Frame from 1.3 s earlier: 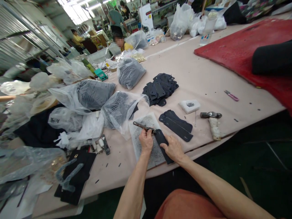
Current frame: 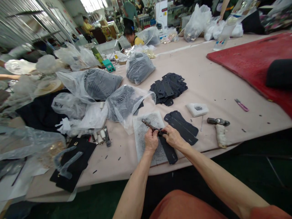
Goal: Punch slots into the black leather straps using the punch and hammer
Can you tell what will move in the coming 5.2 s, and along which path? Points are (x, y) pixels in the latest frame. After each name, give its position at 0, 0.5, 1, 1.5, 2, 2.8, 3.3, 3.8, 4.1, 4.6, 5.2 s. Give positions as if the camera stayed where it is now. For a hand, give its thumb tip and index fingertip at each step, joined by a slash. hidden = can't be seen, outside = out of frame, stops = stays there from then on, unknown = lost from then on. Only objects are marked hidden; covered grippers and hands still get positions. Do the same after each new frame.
metal slot punch: (151, 127) (152, 125) (152, 126) (151, 125) (151, 126) (150, 129) (152, 132) (152, 135) (154, 137) (157, 136) (161, 135)
black leather strap: (168, 148) (167, 148) (166, 146) (166, 146) (166, 145) (164, 138) (160, 130) stops
left hand: (156, 130)/(157, 130) (157, 130)/(158, 131) (157, 131)/(158, 130) (157, 131)/(158, 130) (156, 130)/(158, 130) (156, 132)/(158, 130) (158, 136)/(160, 134) (159, 138)/(161, 135) (160, 139)/(162, 136) (161, 139)/(164, 136) (162, 139)/(165, 136)
right hand: (164, 134)/(162, 132) (166, 134)/(164, 136) (200, 146)/(198, 146) (221, 167)/(221, 169) (168, 163)/(164, 145) (166, 152)/(163, 135) (162, 143)/(162, 130) (166, 143)/(163, 132) (167, 143)/(164, 132) (167, 143)/(164, 132) (169, 139)/(167, 140)

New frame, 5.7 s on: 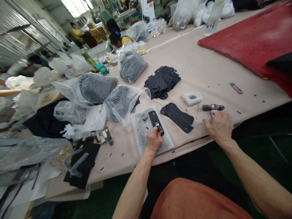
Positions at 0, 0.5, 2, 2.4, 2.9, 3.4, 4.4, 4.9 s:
metal slot punch: (159, 127) (159, 129) (159, 128) (158, 127) (160, 130) (157, 129) (145, 124) (145, 126)
hammer with white-wrapped handle: (215, 112) (214, 114) hidden (182, 87) (161, 125) (220, 106) (225, 111) (225, 111)
left hand: (159, 132)/(161, 129) (159, 132)/(161, 130) (159, 132)/(161, 131) (158, 131)/(160, 131) (158, 132)/(160, 131) (158, 130)/(159, 130) (151, 127)/(154, 126) (151, 128)/(153, 128)

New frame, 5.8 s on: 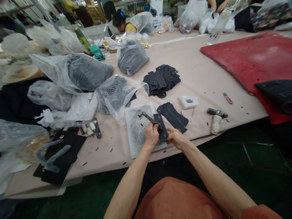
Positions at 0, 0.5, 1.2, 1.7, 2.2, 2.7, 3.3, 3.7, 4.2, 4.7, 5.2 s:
metal slot punch: (151, 120) (152, 120) (153, 120) (152, 121) (149, 121) (144, 122) (145, 122) (134, 126) (132, 130) (142, 127) (146, 117)
black leather strap: (161, 127) (161, 127) (161, 129) (161, 128) (160, 130) (160, 79) stops
black leather strap: (172, 119) (172, 119) (172, 119) (172, 119) (172, 119) (172, 119) (171, 120) (164, 121) (155, 134) (158, 133) (158, 133)
left hand: (156, 125)/(157, 125) (156, 125)/(158, 125) (157, 126)/(159, 125) (157, 126)/(158, 125) (154, 126)/(156, 125) (149, 126)/(151, 125) (150, 125)/(151, 125) (140, 125)/(142, 126) (139, 130)/(141, 130) (148, 131)/(149, 131) (151, 119)/(153, 118)
right hand: (168, 139)/(164, 131) (167, 139)/(164, 136) (206, 152)/(207, 157) (168, 140)/(169, 138) (165, 137)/(167, 140) (166, 85)/(167, 89) (175, 121)/(175, 120) (169, 117)/(166, 120) (158, 130)/(156, 127) (159, 126)/(158, 121) (160, 127)/(158, 122)

